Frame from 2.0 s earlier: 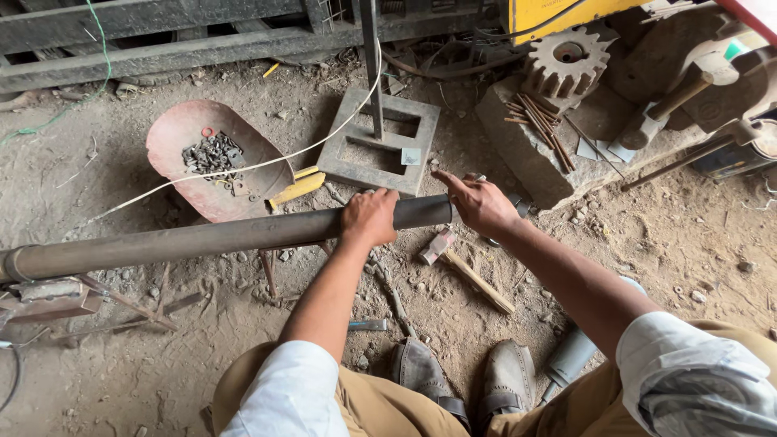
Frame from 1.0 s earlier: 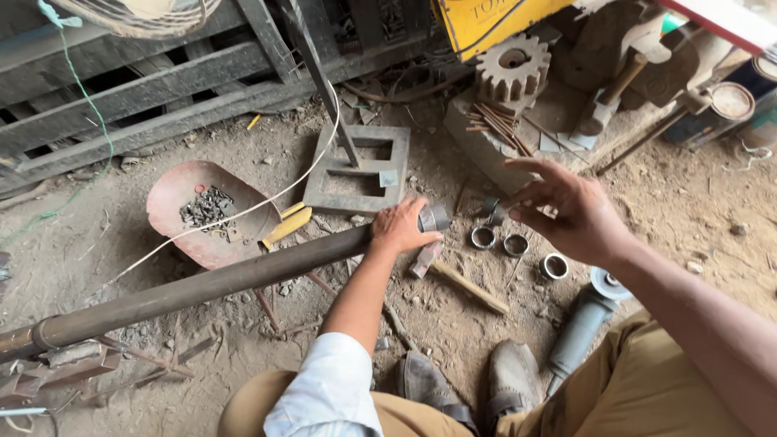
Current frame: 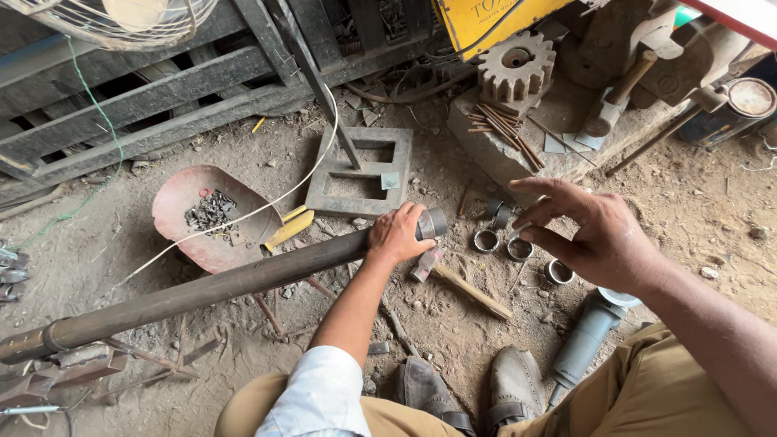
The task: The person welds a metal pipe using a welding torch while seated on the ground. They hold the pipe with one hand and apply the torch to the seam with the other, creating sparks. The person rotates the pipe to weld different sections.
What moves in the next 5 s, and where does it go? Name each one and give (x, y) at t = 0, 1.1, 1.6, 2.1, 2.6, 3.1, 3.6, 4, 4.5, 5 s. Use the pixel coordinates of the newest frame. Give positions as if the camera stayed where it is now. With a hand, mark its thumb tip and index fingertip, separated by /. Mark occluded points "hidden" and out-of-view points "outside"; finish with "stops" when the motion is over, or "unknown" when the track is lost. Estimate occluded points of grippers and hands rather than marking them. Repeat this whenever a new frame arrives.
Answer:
left hand: (432, 249)/(420, 210) (436, 252)/(425, 208) (441, 249)/(427, 210) (441, 247)/(429, 215) (448, 259)/(429, 216) (448, 256)/(433, 234) (445, 253)/(429, 222) (430, 255)/(415, 239) (423, 262)/(404, 213) (427, 240)/(415, 210)
right hand: (523, 234)/(511, 184) (513, 247)/(495, 207) (518, 204)/(506, 201) (502, 199)/(499, 205) (452, 255)/(441, 209) (445, 246)/(450, 221) (447, 239)/(449, 223) (448, 240)/(448, 223) (454, 245)/(441, 215) (527, 184)/(518, 187)

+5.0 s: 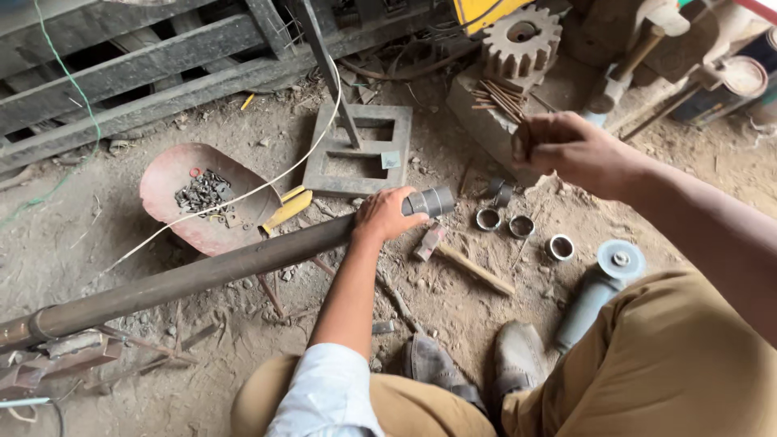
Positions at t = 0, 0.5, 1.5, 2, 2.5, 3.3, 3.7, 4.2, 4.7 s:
right hand: (531, 162)/(522, 165) (512, 201)/(489, 203) (492, 209)/(473, 209) (502, 211)/(474, 214) (505, 214)/(475, 216) (500, 216)/(475, 215) (486, 213)/(472, 198) (486, 220)/(477, 208) (487, 223)/(476, 212)

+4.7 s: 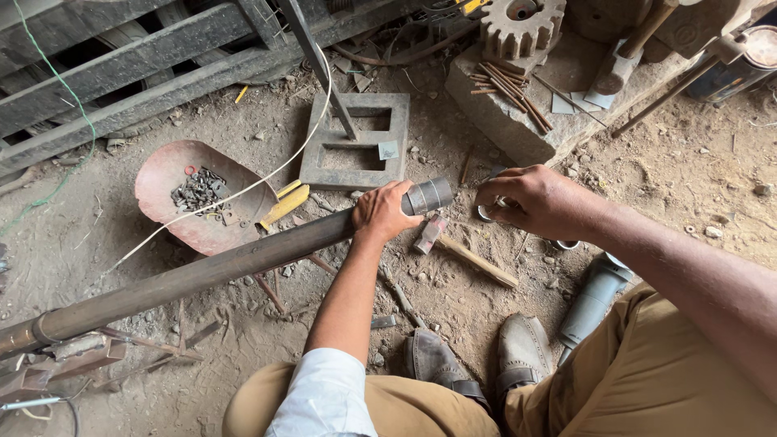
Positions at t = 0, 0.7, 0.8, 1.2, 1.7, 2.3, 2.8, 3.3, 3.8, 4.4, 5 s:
small white chalk piece: (500, 202) (501, 199) (503, 194) (505, 171) hidden hidden hidden hidden hidden hidden (460, 154)
left hand: (421, 222)/(407, 183) (419, 223)/(406, 184) (419, 221)/(406, 183) (397, 230)/(390, 186) (384, 227)/(380, 188) (382, 225)/(383, 188) (389, 225)/(385, 188) (393, 229)/(381, 188) (400, 225)/(389, 187) (407, 225)/(396, 183) (381, 214)/(391, 179)
right hand: (487, 214)/(476, 203) (486, 213)/(478, 199) (492, 210)/(486, 205) (504, 177)/(491, 172) (497, 178)/(488, 171) (489, 186)/(482, 179) (478, 183)/(470, 177) (482, 185)/(475, 179) (434, 179)/(432, 175) (430, 182)/(432, 178) (431, 185)/(436, 182)

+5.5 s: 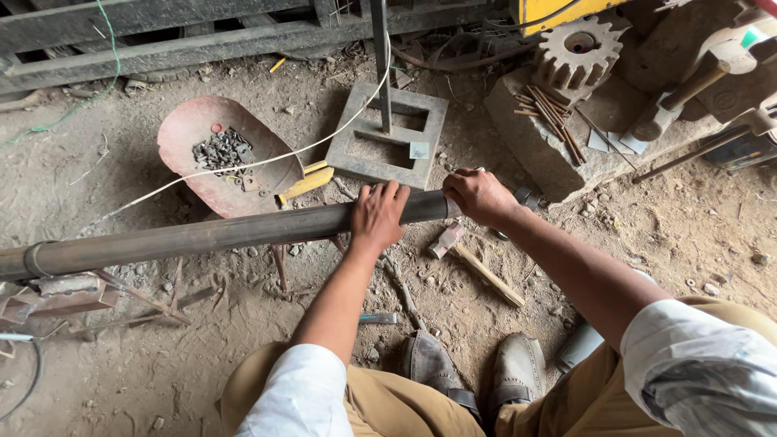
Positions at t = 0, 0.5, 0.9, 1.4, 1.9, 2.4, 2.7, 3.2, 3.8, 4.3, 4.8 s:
left hand: (399, 227)/(402, 186) (391, 232)/(392, 193) (394, 224)/(400, 183) (383, 210)/(400, 174) (399, 226)/(404, 183) (392, 207)/(410, 173) (399, 230)/(401, 193) (396, 228)/(399, 197) (397, 230)/(401, 183) (438, 228)/(430, 173) (422, 227)/(414, 192)
right hand: (444, 192)/(446, 191) (439, 191)/(444, 192) (441, 191)/(445, 191) (442, 191)/(446, 192) (442, 191)/(447, 193) (443, 192)/(445, 194) (443, 194)/(445, 195) (443, 195)/(444, 196) (450, 181)/(448, 186) (522, 189)/(521, 185) (520, 201)/(519, 192)

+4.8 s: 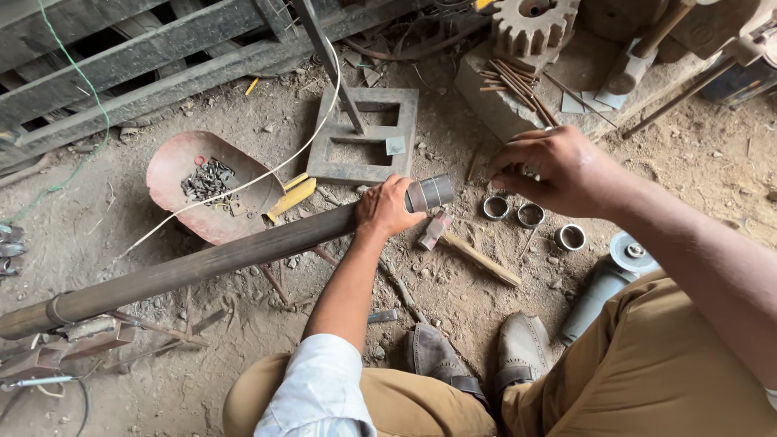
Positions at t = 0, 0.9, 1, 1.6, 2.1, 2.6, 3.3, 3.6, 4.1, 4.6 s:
right hand: (496, 183)/(495, 174) (511, 178)/(507, 171) (512, 177)/(508, 170) (507, 184)/(506, 176) (513, 185)/(509, 176) (513, 185)/(509, 178) (514, 188)/(509, 181) (510, 191)/(506, 184) stops

